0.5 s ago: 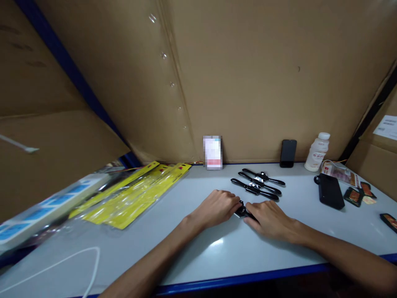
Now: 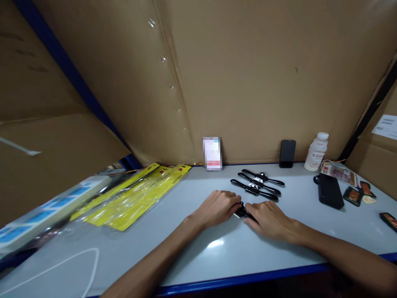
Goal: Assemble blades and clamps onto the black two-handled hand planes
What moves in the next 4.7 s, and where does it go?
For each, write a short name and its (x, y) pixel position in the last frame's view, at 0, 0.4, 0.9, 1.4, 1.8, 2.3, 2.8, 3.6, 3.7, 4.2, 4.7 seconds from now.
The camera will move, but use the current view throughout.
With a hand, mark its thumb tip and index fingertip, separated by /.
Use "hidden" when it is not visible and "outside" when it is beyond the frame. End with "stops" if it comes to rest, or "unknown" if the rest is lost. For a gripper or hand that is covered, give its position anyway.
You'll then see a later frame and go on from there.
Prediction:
small black clamp plate: hidden hidden hidden hidden hidden hidden hidden (239, 206) (239, 205) (225, 187) (216, 185)
left hand: (239, 204)/(235, 208) (239, 200)/(234, 208) (240, 208)/(237, 208) (241, 203)/(240, 202) (240, 204)/(239, 206) (234, 209)/(241, 207) (242, 203)/(236, 207) (241, 204)/(243, 205) (240, 204)/(242, 206) (227, 184)/(223, 187) (217, 182)/(215, 185)
right hand: (246, 219)/(249, 216) (246, 219)/(248, 216) (246, 219)/(247, 216) (246, 219)/(247, 214) (247, 217)/(250, 214) (247, 217)/(250, 213) (247, 216)/(250, 213) (247, 217)/(249, 214) (247, 217)/(249, 214) (247, 217)/(250, 214) (264, 192)/(264, 191)

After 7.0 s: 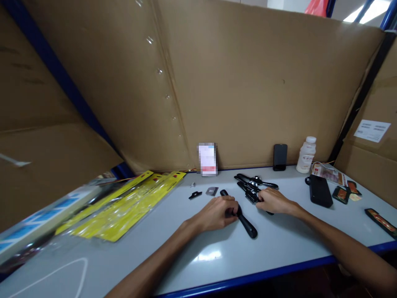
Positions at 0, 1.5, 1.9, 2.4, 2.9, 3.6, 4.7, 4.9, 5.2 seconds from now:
black two-handled hand plane: (236, 210) (249, 196) stops
black two-handled hand plane: (252, 196) (242, 218) stops
left hand: (234, 218)/(235, 217) (243, 209)/(233, 214) (238, 204)/(233, 215) (240, 214)/(234, 218) (238, 212)/(233, 218) (240, 214)/(236, 220) stops
right hand: (259, 204)/(262, 207) (244, 222)/(247, 220) stops

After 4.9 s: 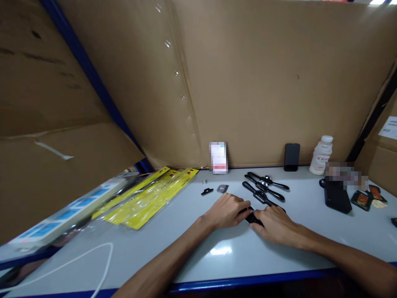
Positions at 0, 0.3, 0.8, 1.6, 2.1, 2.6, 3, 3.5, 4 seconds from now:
black two-handled hand plane: (250, 217) (251, 218) (251, 217) (251, 217) (251, 216) (252, 203) (252, 201) stops
black clamp plate with screw: hidden hidden hidden hidden (250, 213) (247, 212) (244, 212) (236, 204) (234, 202)
left hand: (250, 212)/(243, 214) (250, 213)/(250, 217) (252, 214)/(245, 220) (249, 212)/(242, 217) (249, 210)/(244, 212) (248, 205)/(244, 206) (245, 205)/(243, 205) (236, 198)/(236, 200) (231, 197)/(234, 197)
right hand: (253, 222)/(258, 221) (255, 221)/(258, 223) (254, 221)/(258, 223) (253, 222)/(257, 222) (254, 222)/(257, 221) (258, 210)/(260, 209) (258, 209)/(261, 207) (255, 204)/(257, 205) (279, 174)/(281, 182)

